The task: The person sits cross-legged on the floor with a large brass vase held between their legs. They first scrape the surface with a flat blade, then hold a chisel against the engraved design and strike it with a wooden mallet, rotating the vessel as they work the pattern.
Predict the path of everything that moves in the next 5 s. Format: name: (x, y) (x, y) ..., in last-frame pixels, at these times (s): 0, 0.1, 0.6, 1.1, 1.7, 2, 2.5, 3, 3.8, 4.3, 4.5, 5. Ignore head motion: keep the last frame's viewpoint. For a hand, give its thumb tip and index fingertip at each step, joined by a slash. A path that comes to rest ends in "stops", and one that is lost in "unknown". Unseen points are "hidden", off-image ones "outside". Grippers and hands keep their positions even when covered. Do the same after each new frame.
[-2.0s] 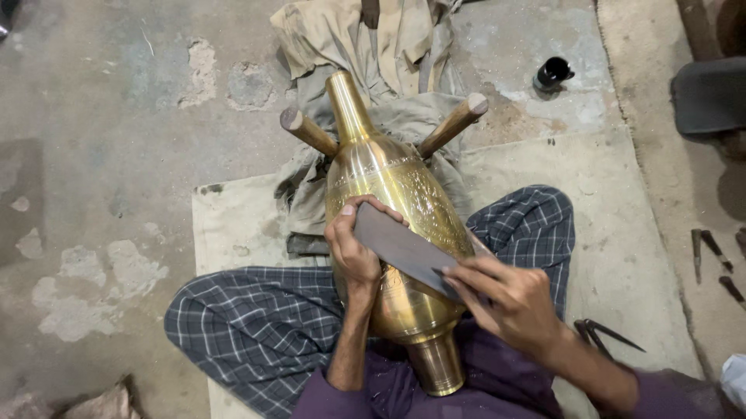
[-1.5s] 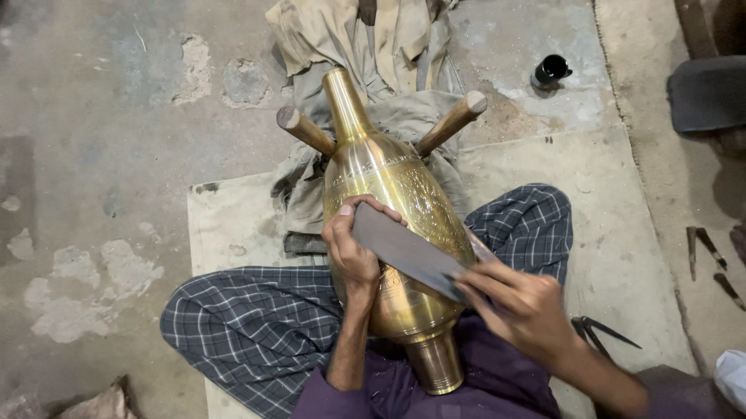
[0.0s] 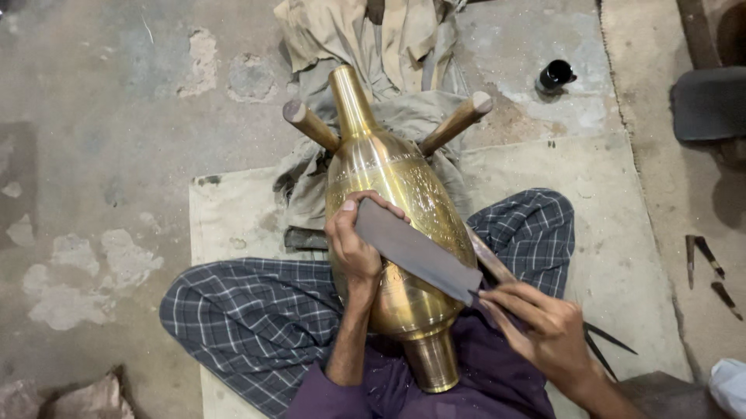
small engraving chisel: (504, 310) (483, 293) (466, 282) (461, 279) (495, 302) (461, 277) (463, 280) (476, 288) (460, 276) (458, 276) (500, 308) (498, 304)
right hand: (483, 303)/(480, 290) (469, 293)/(464, 280) (457, 281)/(452, 271) (454, 284)/(450, 270) (480, 302)/(476, 288) (455, 282)/(449, 269) (459, 286)/(453, 273) (465, 290)/(461, 274) (454, 278)/(447, 265) (453, 280)/(448, 267) (480, 301)/(478, 289) (479, 298)/(478, 285)

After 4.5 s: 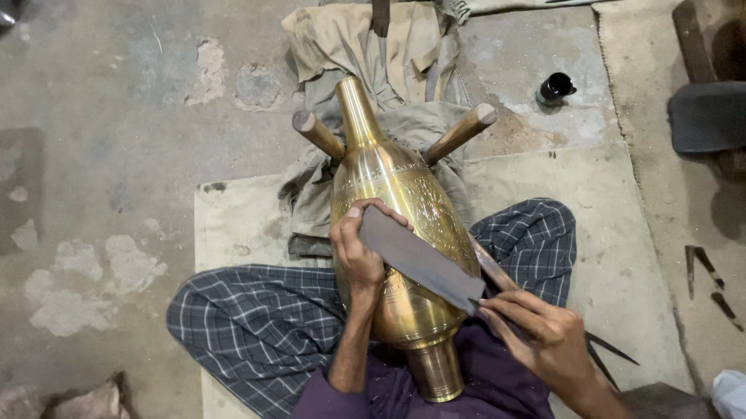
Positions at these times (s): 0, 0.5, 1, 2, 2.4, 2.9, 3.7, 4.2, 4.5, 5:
flat grey sharpening stone: (421, 258) (420, 258) (419, 258) (411, 255) (414, 256) (414, 256) (400, 253) stops
small engraving chisel: (504, 317) (501, 313) (491, 310) (464, 286) (472, 295) (486, 256) (467, 303) (461, 305) stops
left hand: (353, 214)/(382, 208) (352, 214)/(384, 210) (354, 217)/(385, 211) (357, 218)/(383, 208) (356, 218)/(384, 209) (345, 212)/(378, 207) (336, 212)/(371, 209) stops
right hand: (483, 310)/(481, 297) (482, 306)/(481, 294) (478, 307)/(476, 292) (457, 289)/(452, 277) (460, 294)/(453, 281) (473, 267)/(467, 235) (460, 302)/(450, 267) (453, 307)/(445, 275) stops

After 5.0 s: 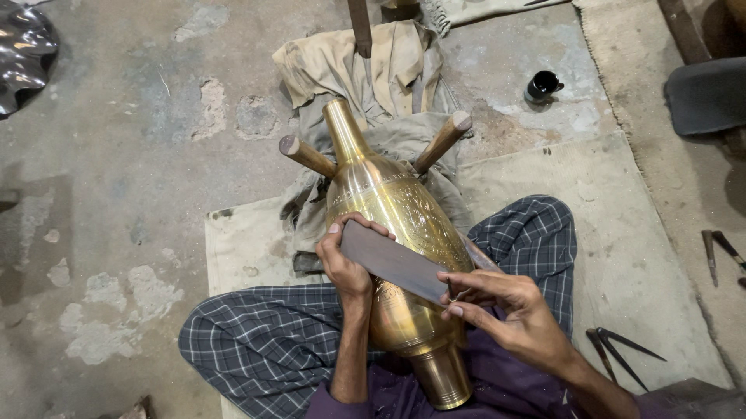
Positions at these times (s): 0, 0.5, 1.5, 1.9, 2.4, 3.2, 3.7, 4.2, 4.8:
flat grey sharpening stone: (397, 263) (396, 262) (411, 261) (597, 217) (581, 262) (576, 285) stops
small engraving chisel: (457, 312) (456, 315) hidden hidden hidden (438, 367) (403, 336) (340, 335) (333, 270)
long flat wooden mallet stick: (484, 261) (484, 261) (484, 261) (484, 261) (484, 261) (484, 261) (484, 261) (484, 261) (502, 280)
left hand: (332, 228)/(366, 221) (332, 229)/(366, 222) (353, 225)/(389, 221) (251, 296)/(260, 277) (262, 332)/(247, 324) (439, 336)/(457, 333) (403, 344)/(412, 326) (326, 327)/(339, 317) (355, 277)/(313, 260)
right hand: (455, 312)/(443, 278) (459, 309)/(442, 275) (416, 300)/(422, 240) (579, 224)/(616, 201) (564, 246)/(585, 233) outside/(439, 418) (444, 376)/(435, 360) (444, 372)/(449, 377) (498, 277)/(502, 242)

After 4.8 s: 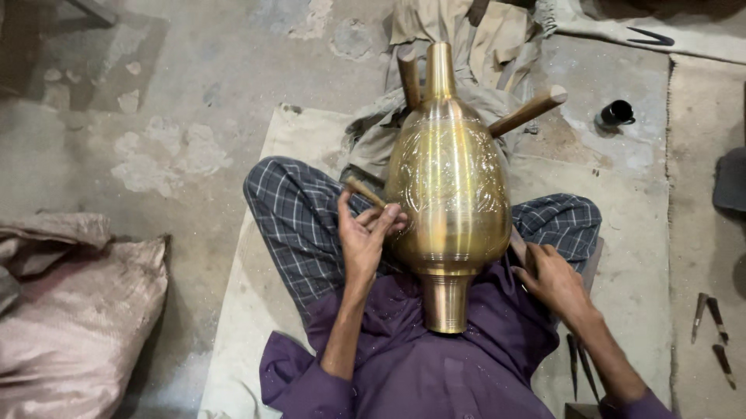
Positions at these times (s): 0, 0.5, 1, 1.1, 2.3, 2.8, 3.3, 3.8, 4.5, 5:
small engraving chisel: (372, 197) (388, 186) (399, 186) (399, 186) (405, 186) (407, 185) (407, 188) (408, 190) (407, 197) (403, 202)
long flat wooden mallet stick: (523, 254) (622, 216) (596, 149) (564, 151) (503, 107) (500, 102) (492, 101) (493, 101) (511, 107) (507, 116)
left hand: (391, 208)/(355, 183) (407, 200)/(384, 169) (417, 199)/(404, 168) (418, 199)/(406, 167) (422, 198)/(408, 168) (424, 198)/(408, 167) (425, 200)/(409, 171) (426, 203)/(407, 172) (426, 207)/(403, 180) (424, 209)/(403, 183)
right hand: (509, 263)/(523, 237) (629, 245)/(631, 243) (597, 211)/(608, 154) (578, 195)/(581, 138) (520, 124)/(475, 93) (523, 123)/(479, 92) (507, 125)/(469, 92) (513, 131)/(469, 91) (504, 121)/(461, 96) (502, 122)/(447, 105)

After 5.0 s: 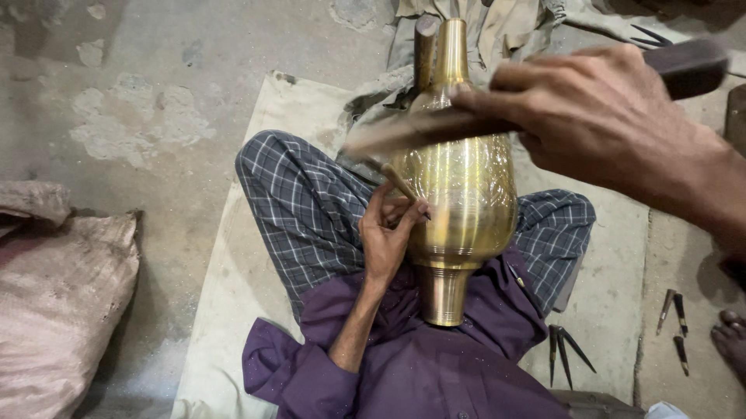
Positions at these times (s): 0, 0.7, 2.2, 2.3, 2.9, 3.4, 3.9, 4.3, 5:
small engraving chisel: (403, 189) (403, 192) (403, 204) (402, 203) (402, 206) (402, 211) (404, 213) stops
long flat wooden mallet stick: (539, 107) (552, 118) (548, 130) (513, 127) (496, 134) (533, 137) (549, 139) (559, 153) (494, 170)
left hand: (426, 198)/(404, 168) (423, 200)/(404, 174) (421, 211)/(400, 190) (421, 212)/(403, 192) (422, 215)/(408, 200) (421, 219)/(405, 201) (421, 220)/(400, 200) (422, 223)/(404, 207) (423, 226)/(411, 213)
right hand: (522, 112)/(465, 89) (517, 122)/(459, 116) (505, 136)/(448, 116) (495, 136)/(440, 110) (504, 143)/(446, 117) (506, 155)/(452, 117) (494, 167)/(437, 134) (499, 175)/(438, 139) (484, 184)/(428, 147)

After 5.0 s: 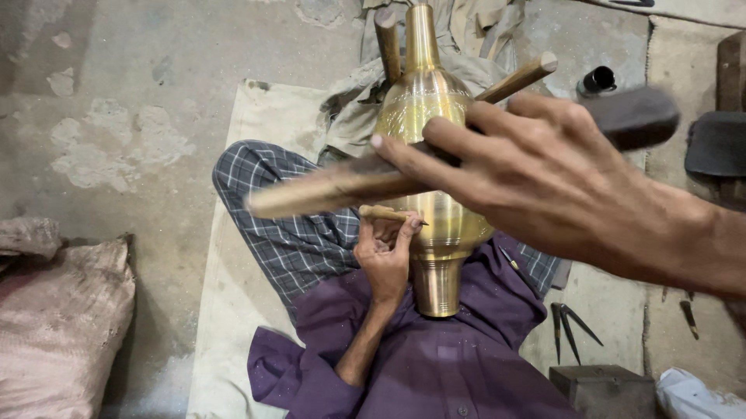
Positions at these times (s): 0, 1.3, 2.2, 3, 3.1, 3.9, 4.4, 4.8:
small engraving chisel: (390, 214) (394, 219) (400, 227) (399, 227) (402, 230) hidden hidden hidden
long flat wooden mallet stick: (466, 161) (513, 163) (511, 170) (541, 177) (545, 171) (549, 187) (548, 187) (522, 189)
left hand: (411, 220)/(398, 208) (412, 222)/(397, 208) (412, 225)/(396, 209) (412, 228)/(394, 214) (412, 228)/(392, 212) (408, 233)/(394, 221) (409, 233)/(393, 218) (411, 233)/(399, 225)
right hand: (459, 175)/(397, 144) (465, 189)/(408, 149) (473, 192)/(418, 160) (487, 197)/(435, 164) (480, 203)/(436, 163) (524, 196)/(458, 182) (486, 213)/(438, 167) (477, 213)/(427, 176)

